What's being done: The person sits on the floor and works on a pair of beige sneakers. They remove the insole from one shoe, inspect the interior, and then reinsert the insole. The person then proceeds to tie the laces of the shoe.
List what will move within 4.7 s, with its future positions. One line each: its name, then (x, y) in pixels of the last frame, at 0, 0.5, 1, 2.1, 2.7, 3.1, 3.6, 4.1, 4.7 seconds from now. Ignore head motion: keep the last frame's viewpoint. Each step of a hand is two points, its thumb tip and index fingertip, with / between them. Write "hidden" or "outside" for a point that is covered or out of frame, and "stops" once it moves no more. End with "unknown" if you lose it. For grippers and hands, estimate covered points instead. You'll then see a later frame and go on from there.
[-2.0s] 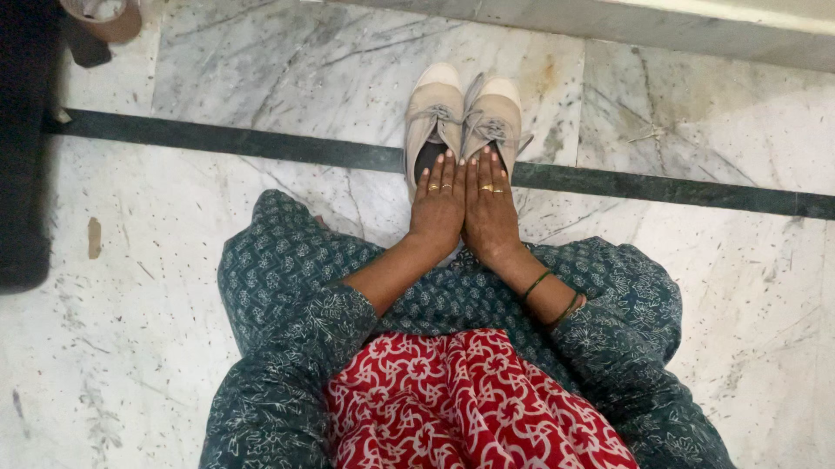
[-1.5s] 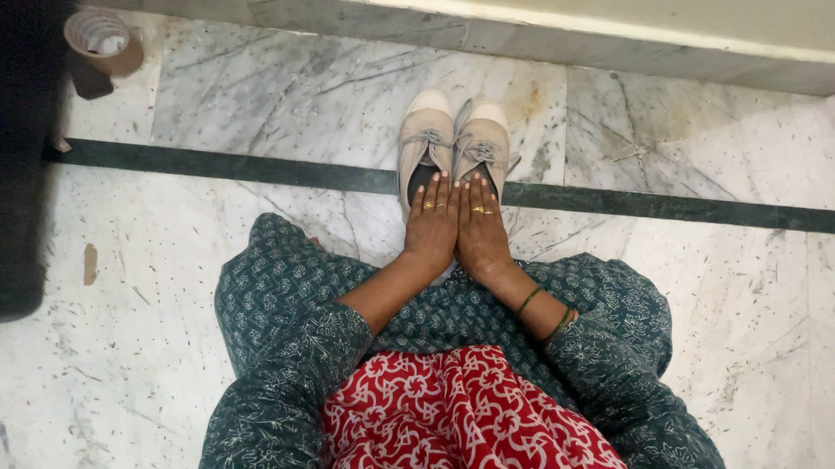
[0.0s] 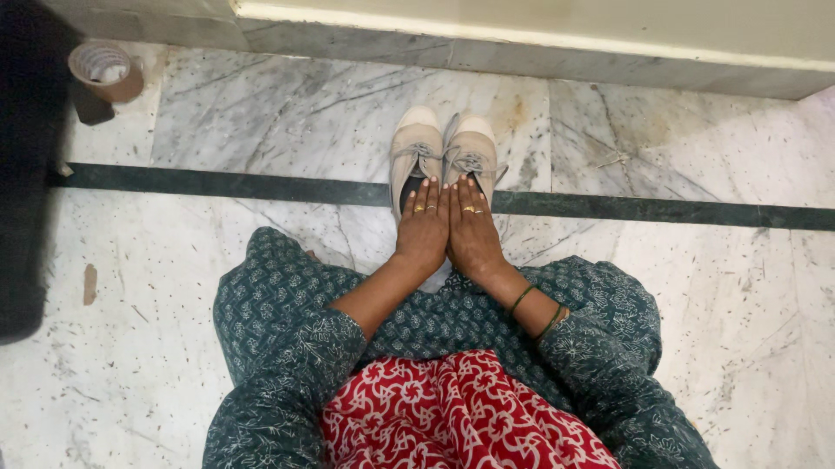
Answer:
beige sneaker with dark insole: (415, 168) (415, 168) (415, 168) (415, 168) (415, 168) (389, 163) (339, 158) stops
beige sneaker with tan interior: (470, 169) (470, 169) (470, 169) (463, 179) (457, 180) (465, 187) (466, 189) (454, 189) (452, 190)
left hand: (439, 227)/(444, 184) (519, 357)/(540, 315) outside (450, 178)/(450, 154) (369, 119)/(336, 81) (367, 155)/(363, 143) (453, 199)/(455, 176) (428, 188)/(434, 174) (442, 187)/(450, 175)
right hand: (451, 226)/(454, 186) (446, 221)/(450, 182) (480, 176)/(482, 149) (614, 118)/(624, 105) (466, 192)/(472, 170) (484, 197)/(495, 187) (474, 170)/(481, 174) (506, 148)/(509, 139) (526, 164)/(523, 168)

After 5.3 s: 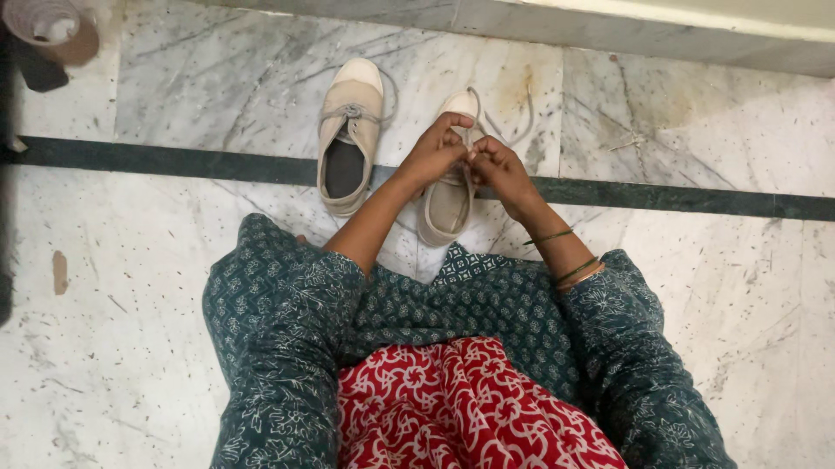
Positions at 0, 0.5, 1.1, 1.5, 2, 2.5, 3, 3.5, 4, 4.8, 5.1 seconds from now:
beige sneaker with tan interior: (451, 172) (455, 156) (457, 156) (464, 163) (464, 164) (457, 166) (464, 174) (452, 166) (443, 163) (455, 163) (457, 180)
left hand: (466, 150)/(468, 126) (369, 79)/(370, 77) (441, 155)/(442, 145) (446, 163)/(443, 155) (442, 156)/(437, 140) (438, 158)/(436, 154) (445, 163)/(444, 155) (431, 156)/(433, 147) (425, 159)/(427, 150) (452, 130)/(442, 118) (466, 161)/(455, 156)
right hand: (472, 154)/(472, 156) (614, 108)/(613, 108) (477, 160)/(478, 142) (472, 156)/(474, 150) (551, 116)/(548, 115) (501, 170)/(499, 180) (520, 139)/(523, 132) (469, 196)/(474, 193) (547, 130)/(553, 121) (476, 178)/(485, 173) (476, 178)/(485, 177)

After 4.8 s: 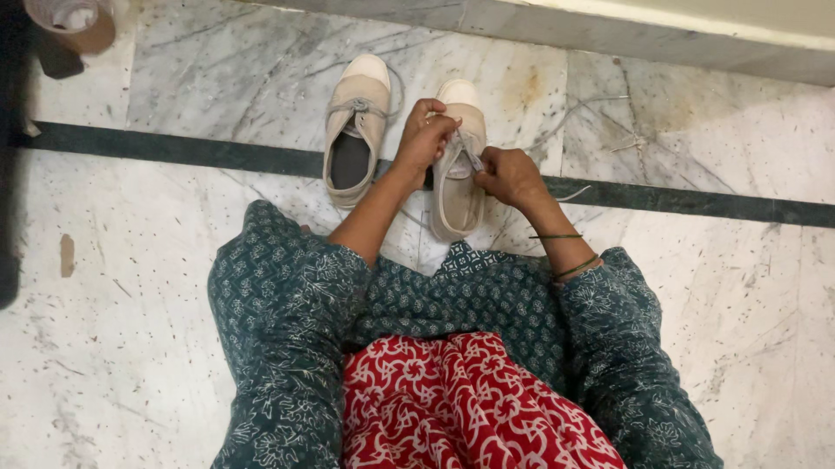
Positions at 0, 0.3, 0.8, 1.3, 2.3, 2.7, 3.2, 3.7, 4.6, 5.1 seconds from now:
beige sneaker with tan interior: (458, 160) (459, 177) (463, 175) (465, 179) (468, 179) (473, 179) (471, 177) (454, 180) stops
left hand: (456, 127)/(446, 114) (470, 158)/(459, 153) (474, 158)/(461, 159) (470, 171)/(469, 163) (471, 170)/(471, 166) (448, 114)/(443, 110) (463, 174)/(465, 160) (443, 160)/(447, 153) stops
right hand: (479, 176)/(488, 171) (479, 176)/(487, 174) (485, 175)/(494, 181) (482, 180)/(488, 178) (487, 180)/(492, 175) (490, 180)/(499, 179) (478, 169)/(481, 158) (471, 164)/(470, 155) (512, 161)/(512, 170) (477, 163)/(483, 155)

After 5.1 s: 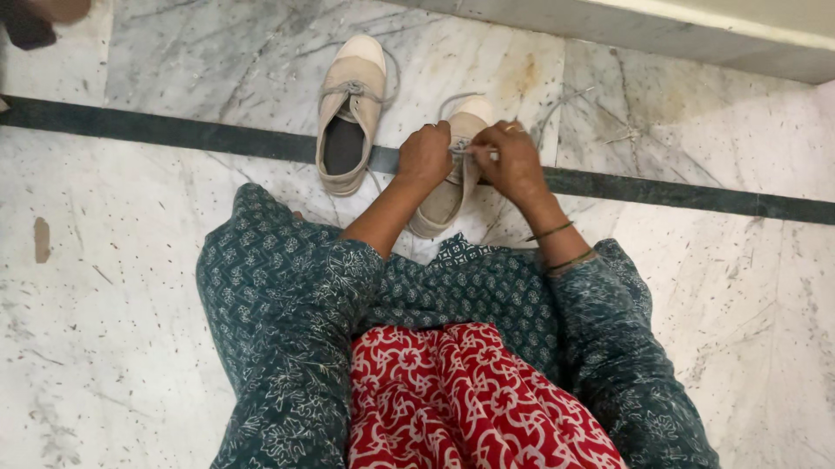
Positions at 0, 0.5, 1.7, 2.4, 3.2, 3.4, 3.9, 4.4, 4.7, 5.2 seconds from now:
left hand: (442, 152)/(442, 140) (439, 152)/(441, 144) (455, 160)/(466, 151) (460, 165)/(460, 148) (467, 166)/(460, 153) (461, 163)/(456, 153) (428, 118)/(427, 105) (392, 99)/(395, 88) (394, 86)/(385, 56) (447, 161)/(444, 152)
right hand: (477, 153)/(483, 145) (566, 134)/(566, 141) (475, 170)/(484, 172) (482, 167)/(489, 175) (489, 142)/(488, 144) (476, 169)/(482, 164) (478, 165)/(486, 164) (480, 167)/(489, 168) (478, 165)/(486, 165) (468, 158)/(466, 143)

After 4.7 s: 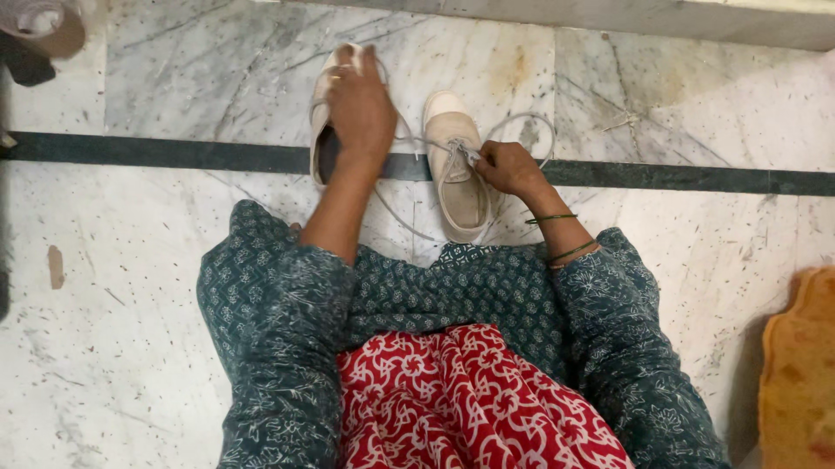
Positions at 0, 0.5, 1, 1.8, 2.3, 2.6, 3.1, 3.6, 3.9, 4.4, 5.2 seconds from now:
left hand: (385, 89)/(373, 60) (445, 159)/(441, 150) (434, 156)/(431, 140) (439, 150)/(437, 141) (453, 141)/(446, 137) (442, 143)/(439, 138) (455, 146)/(450, 141) (449, 150)/(458, 140) (450, 146)/(454, 138) (440, 139)/(444, 129) (424, 112)/(419, 101)
right hand: (477, 161)/(485, 160) (465, 155)/(462, 140) (477, 143)/(474, 152) (501, 131)/(494, 121) (470, 151)/(471, 145) (599, 79)/(591, 77) (471, 153)/(480, 147) (471, 152)/(477, 148) (473, 151)/(478, 151) (480, 148)/(485, 149) (483, 142)/(489, 147)

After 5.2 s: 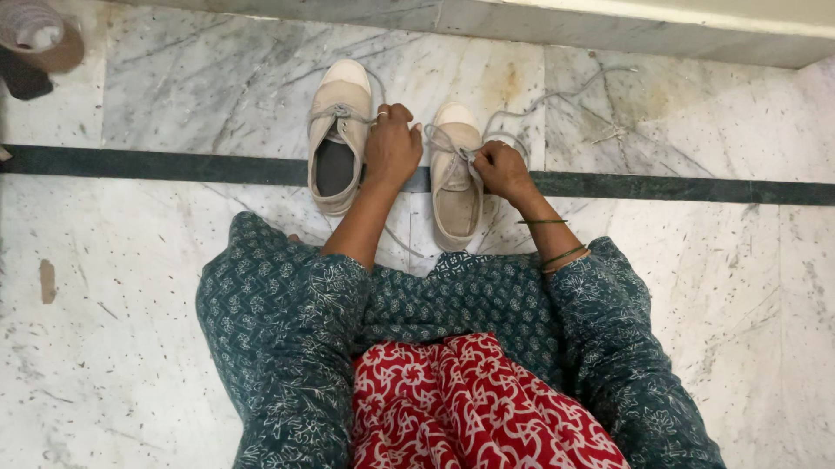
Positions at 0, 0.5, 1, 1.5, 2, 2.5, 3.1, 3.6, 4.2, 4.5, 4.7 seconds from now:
beige sneaker with tan interior: (455, 176) (457, 178) (456, 176) (451, 177) (451, 174) (460, 168) (464, 168) (474, 166) (444, 171) stops
left hand: (419, 130)/(414, 119) (449, 162)/(459, 153) (427, 94)/(430, 104) (444, 133)/(431, 126) (455, 148)/(453, 146) (353, 81)/(364, 89) (452, 161)/(459, 150) (414, 119)/(399, 91) (429, 162)/(431, 148) (433, 162)/(436, 152) (425, 162)/(426, 149)
right hand: (478, 158)/(484, 162) (476, 160)/(481, 160) (479, 157)/(484, 157) (480, 143)/(476, 141) (467, 156)/(471, 142) (479, 156)/(485, 160) (481, 157)/(487, 156) (491, 157)/(498, 158) (505, 151)/(507, 151) (471, 154)/(473, 149) (499, 148)/(501, 149)

